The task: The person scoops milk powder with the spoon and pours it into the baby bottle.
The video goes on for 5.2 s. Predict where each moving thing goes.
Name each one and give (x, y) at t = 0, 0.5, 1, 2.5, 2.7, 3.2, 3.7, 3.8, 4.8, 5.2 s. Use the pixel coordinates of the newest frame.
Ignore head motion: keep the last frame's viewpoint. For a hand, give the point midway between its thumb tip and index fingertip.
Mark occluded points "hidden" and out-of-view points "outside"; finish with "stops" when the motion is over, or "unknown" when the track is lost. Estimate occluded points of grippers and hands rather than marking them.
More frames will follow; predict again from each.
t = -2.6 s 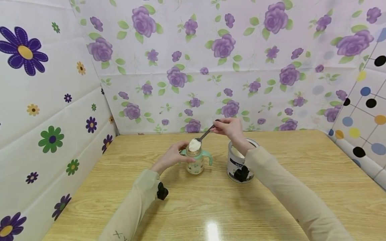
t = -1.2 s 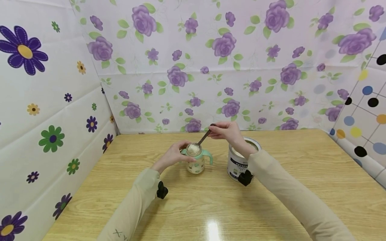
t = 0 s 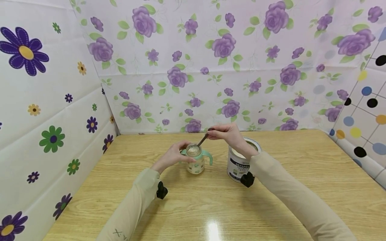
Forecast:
dark brown long-handled spoon: (202, 141) (201, 142) (202, 143) (222, 126) (229, 123) (245, 123) (252, 129) (252, 129) (250, 138) (247, 139)
left hand: (194, 152) (193, 152) (193, 152) (193, 150) (193, 147) (205, 138) (222, 144) (225, 145) (235, 149) (237, 150)
right hand: (207, 131) (208, 133) (208, 133) (233, 114) (241, 112) (257, 112) (263, 117) (263, 118) (256, 127) (252, 128)

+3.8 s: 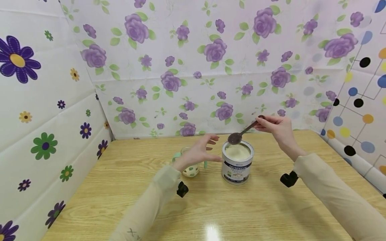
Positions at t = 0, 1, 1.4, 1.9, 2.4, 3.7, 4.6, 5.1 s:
dark brown long-handled spoon: (244, 131) (243, 139) (239, 140) (236, 144) (238, 146) (244, 141) stops
left hand: (218, 147) (228, 151) stops
right hand: (254, 119) (248, 129) (244, 130) (237, 134) (238, 136) (250, 129) stops

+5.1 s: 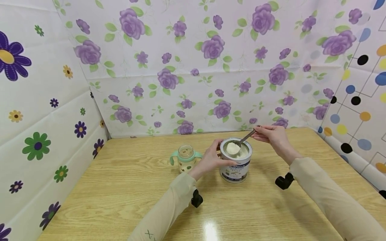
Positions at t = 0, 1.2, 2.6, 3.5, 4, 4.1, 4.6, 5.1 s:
dark brown long-handled spoon: (244, 139) (246, 134) (217, 125) (201, 132) (198, 134) (198, 134) (196, 136) (194, 138)
left hand: (228, 150) (221, 140) (182, 136) (182, 151) (183, 153) stops
right hand: (251, 127) (253, 123) (225, 115) (210, 121) (206, 122) (206, 122) (202, 123) (198, 127)

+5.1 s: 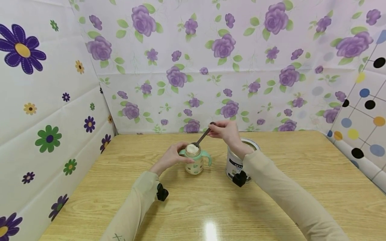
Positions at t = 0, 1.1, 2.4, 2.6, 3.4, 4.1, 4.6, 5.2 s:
dark brown long-handled spoon: (202, 137) (202, 144) (201, 144) (201, 144) (201, 144) (204, 136) (213, 129) (230, 123)
left hand: (192, 153) (192, 153) (192, 152) (192, 152) (192, 153) (191, 154) (191, 152) (194, 139)
right hand: (207, 126) (208, 135) (210, 135) (209, 135) (207, 134) (213, 126) (226, 119) (241, 114)

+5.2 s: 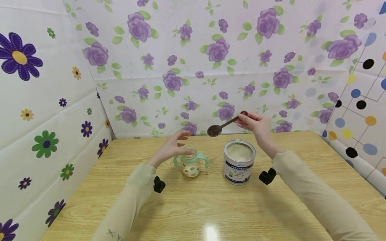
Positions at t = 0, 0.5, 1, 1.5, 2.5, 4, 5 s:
dark brown long-handled spoon: (225, 125) (238, 125) (246, 131) (245, 136) (244, 140) (245, 145) (245, 141)
left hand: (190, 142) (208, 141) (221, 146) (228, 149) (232, 151) stops
right hand: (236, 115) (248, 114) (252, 117) (250, 122) (245, 130) (247, 134) (250, 130)

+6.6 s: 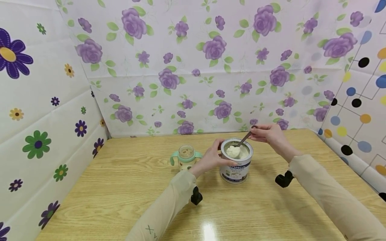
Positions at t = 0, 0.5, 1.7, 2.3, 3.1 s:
dark brown long-handled spoon: (242, 141) (243, 140) (245, 135) (236, 130) (219, 129)
left hand: (229, 150) (228, 150) (215, 139) (199, 135) (184, 139)
right hand: (247, 130) (247, 129) (251, 126) (244, 122) (228, 119)

